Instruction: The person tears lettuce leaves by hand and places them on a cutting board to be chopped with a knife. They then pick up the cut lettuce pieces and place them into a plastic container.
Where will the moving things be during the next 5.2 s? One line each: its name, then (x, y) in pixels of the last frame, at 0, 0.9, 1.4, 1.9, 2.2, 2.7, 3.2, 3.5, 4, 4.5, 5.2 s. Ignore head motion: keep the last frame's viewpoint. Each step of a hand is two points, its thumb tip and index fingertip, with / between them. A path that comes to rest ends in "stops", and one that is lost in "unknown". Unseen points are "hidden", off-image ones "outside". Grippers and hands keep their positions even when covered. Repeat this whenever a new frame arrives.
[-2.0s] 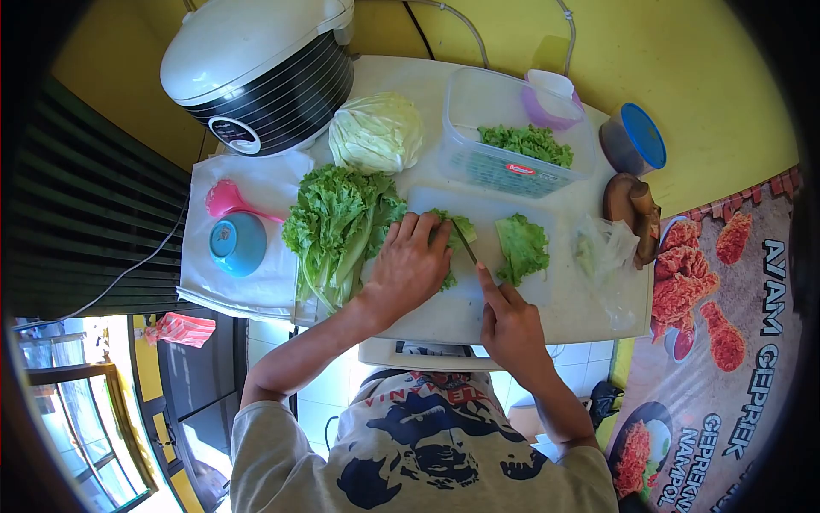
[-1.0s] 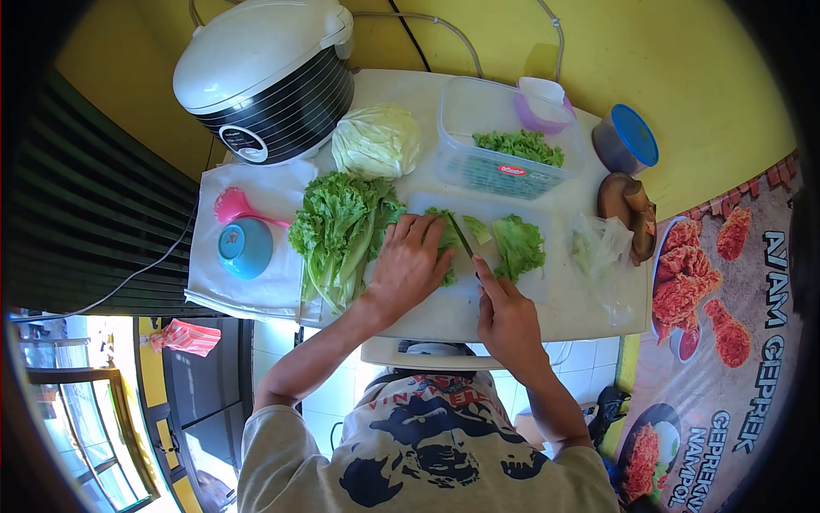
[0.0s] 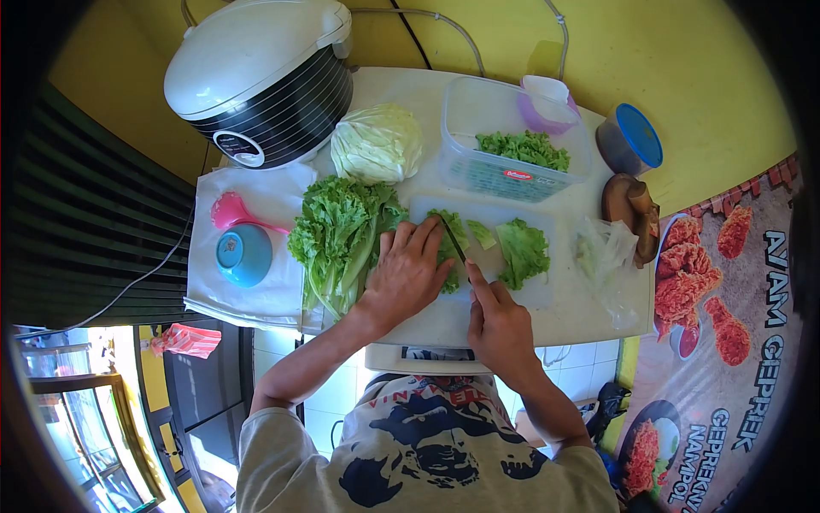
small black-handled knife: (463, 256) (473, 281) (474, 265) (476, 268) (468, 258) (454, 258) (448, 249) (464, 286) (476, 276) (465, 266) (492, 284)
left hand: (445, 262)/(439, 224) (447, 266)/(436, 228) (443, 269)/(434, 227) (445, 253)/(435, 210) (430, 256)/(430, 229) (431, 259)/(427, 230) (431, 260)/(428, 231) (433, 261)/(429, 231) (423, 258)/(439, 233) (428, 275)/(438, 256) (451, 287)/(459, 262)
right hand: (475, 307)/(470, 260) (487, 336)/(481, 291) (488, 303)/(486, 263) (487, 308)/(484, 267) (481, 307)/(477, 262) (469, 306)/(460, 260) (460, 297)/(451, 249) (481, 342)/(473, 297) (491, 322)/(486, 281) (463, 296)/(470, 277) (497, 316)/(499, 278)

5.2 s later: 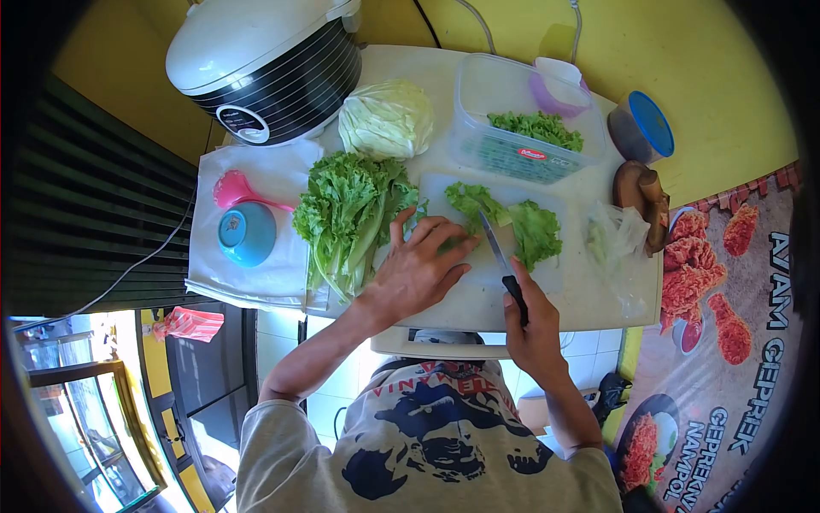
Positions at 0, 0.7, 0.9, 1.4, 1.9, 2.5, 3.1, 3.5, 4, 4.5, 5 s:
small black-handled knife: (504, 265) (489, 273) (491, 272) (496, 274) (497, 269) (484, 275) (470, 272) (472, 277) (495, 271) (485, 274) (487, 272)
left hand: (461, 268)/(470, 242) (452, 262)/(461, 252) (450, 263)/(460, 253) (450, 263)/(462, 251) (459, 252)/(463, 237) (443, 261)/(448, 247) (436, 262)/(445, 250) (431, 265)/(441, 252) (441, 243)/(444, 220) (432, 246)/(435, 235) (432, 248)/(443, 234)
right hand: (508, 299)/(511, 259) (508, 315)/(498, 277) (508, 316)/(499, 274) (516, 317)/(504, 275) (512, 315)/(505, 270) (502, 321)/(494, 276) (487, 322)/(476, 276) (489, 327)/(480, 282) (505, 321)/(501, 274) (499, 322)/(492, 277) (501, 319)/(494, 274)

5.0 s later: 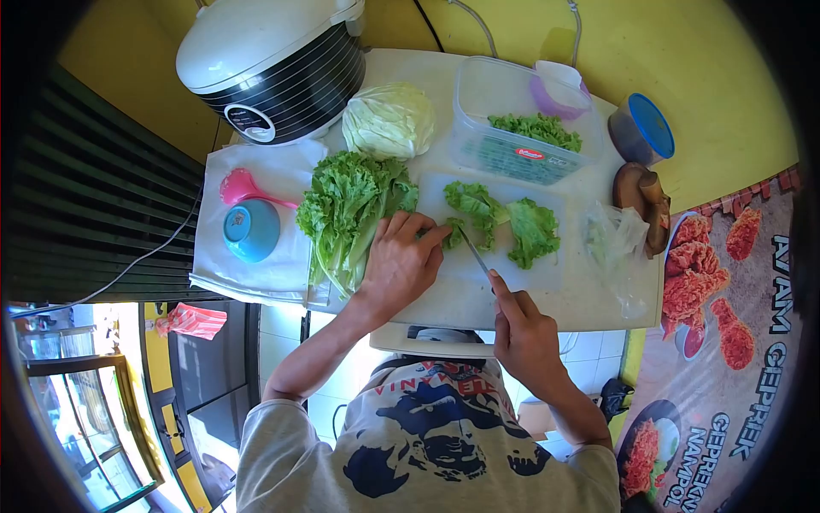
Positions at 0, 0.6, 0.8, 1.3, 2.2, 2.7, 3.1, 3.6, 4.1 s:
small black-handled knife: (486, 269) (477, 269) (477, 266) (480, 273) (478, 268) (470, 263) (463, 254) (485, 275) (510, 266)
green lettuce leaf pieces: (457, 228) (454, 226) (453, 225) (452, 225) (458, 220) (455, 221) (455, 220) (456, 218) (463, 213)
left hand: (432, 246)/(443, 232) (429, 246)/(440, 235) (429, 245)/(441, 236) (430, 241)/(438, 223) (434, 229)/(436, 208) (433, 245)/(429, 230) (432, 241)/(434, 231) (428, 231)/(432, 214) (429, 230)/(437, 207)
right hand: (499, 317)/(491, 271) (496, 314)/(484, 269) (496, 312)/(483, 267) (501, 323)/(488, 280) (496, 310)/(486, 269) (484, 310)/(478, 264) (477, 302)/(471, 254) (502, 316)/(493, 274) (517, 296)/(516, 256)

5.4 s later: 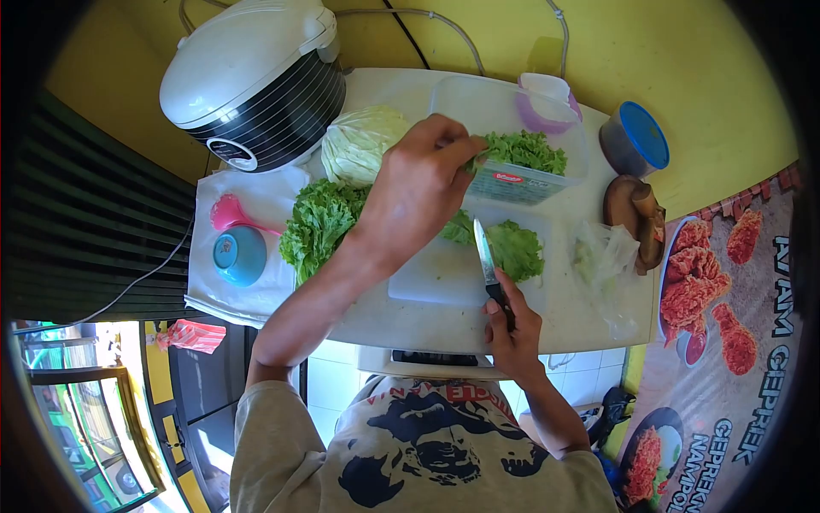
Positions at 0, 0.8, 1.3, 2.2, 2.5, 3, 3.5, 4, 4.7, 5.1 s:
small black-handled knife: (491, 276) (498, 273) (478, 281) (484, 277) (465, 286) (467, 282) (464, 287) (456, 278) (464, 284) (458, 292)
green lettuce leaf pieces: (459, 228) (456, 228) (433, 262) (416, 250) (411, 254) (423, 258) stops
left hand: (466, 171)/(481, 148) (444, 241)/(451, 226) (419, 254)/(416, 244) (429, 246)/(425, 227) (424, 253)/(412, 235) (432, 265)/(430, 246) (424, 268)/(429, 252) (423, 267)/(427, 255) (423, 263)/(427, 242) (415, 265)/(416, 250)
right hand: (490, 305)/(494, 271) (499, 304)/(503, 271) (484, 312)/(485, 280) (491, 314)/(490, 274) (480, 321)/(471, 282) (481, 317)/(473, 281) (480, 324)/(470, 285) (475, 321)/(463, 278) (480, 326)/(472, 284) (475, 331)/(464, 291)

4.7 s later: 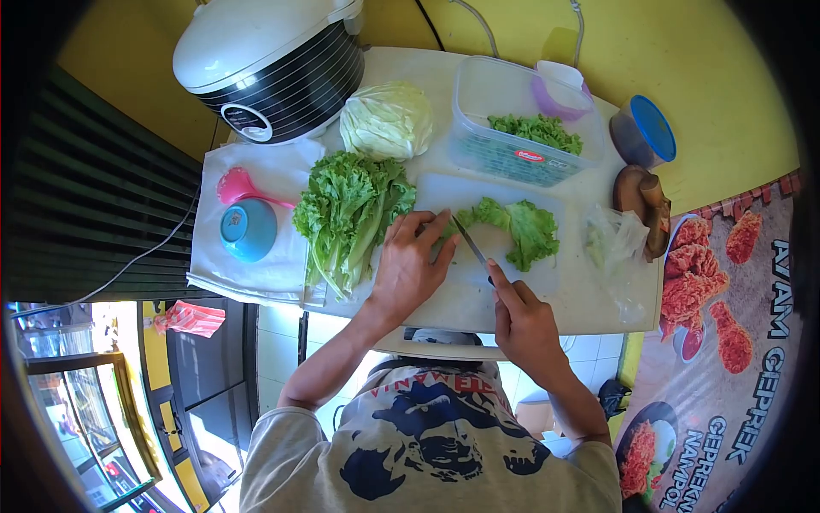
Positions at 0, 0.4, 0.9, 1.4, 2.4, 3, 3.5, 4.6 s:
small black-handled knife: (483, 260) (476, 268) (460, 253) (477, 268) (458, 275) (468, 283) (480, 272) (512, 257)
green lettuce leaf pieces: (447, 231) (444, 229) (444, 228) (439, 231) (434, 235) (433, 237) (445, 228) (473, 220)
left hand: (442, 238)/(447, 217) (434, 241)/(436, 225) (434, 240)/(432, 234) (421, 243)/(429, 223) (417, 251)/(418, 240) (416, 252)/(415, 242) (430, 247)/(433, 224) (452, 237)/(459, 225)
right hand: (497, 304)/(492, 260) (491, 309)/(484, 268) (478, 296)/(468, 254) (489, 310)/(482, 271) (480, 314)/(466, 275) (491, 322)/(475, 283) (496, 310)/(489, 272) (515, 289)/(522, 254)

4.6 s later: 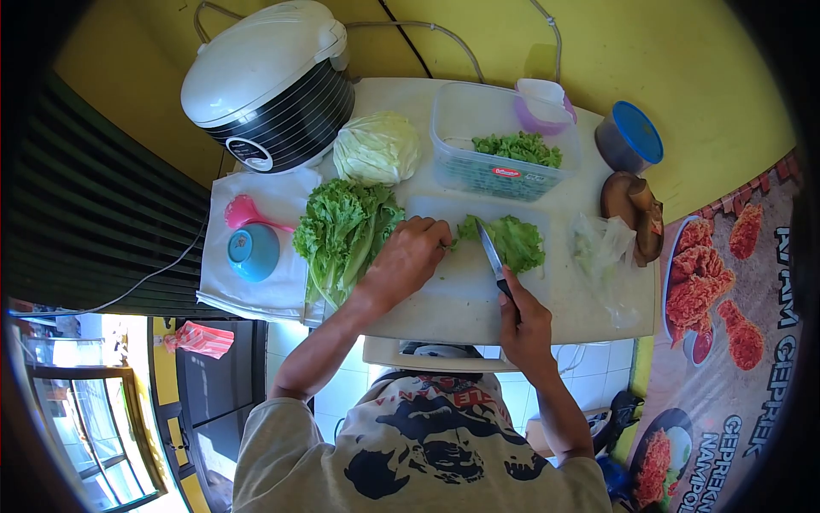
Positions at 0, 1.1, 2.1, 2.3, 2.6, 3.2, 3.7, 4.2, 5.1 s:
small black-handled knife: (497, 269) (510, 268) (461, 278) (462, 277) (453, 263) (469, 265) (464, 276) (457, 275) (467, 272)
green lettuce leaf pieces: (457, 237) (472, 230) (427, 244) (428, 243) (425, 244) (424, 245) (426, 243) (426, 242) (421, 245)
left hand: (439, 254)/(444, 243) (462, 232)/(456, 221) (417, 267)/(425, 254) (417, 267)/(424, 254) (416, 267)/(424, 253) (419, 268)/(427, 249) (423, 277)/(426, 256) (421, 279)/(423, 256) (423, 284)/(423, 251)
right hand: (502, 300)/(506, 266) (512, 297)/(518, 264) (479, 313)/(466, 278) (483, 312)/(468, 276) (475, 299)/(457, 261) (486, 300)/(474, 266) (483, 310)/(470, 275) (478, 308)/(463, 274) (482, 310)/(471, 273)

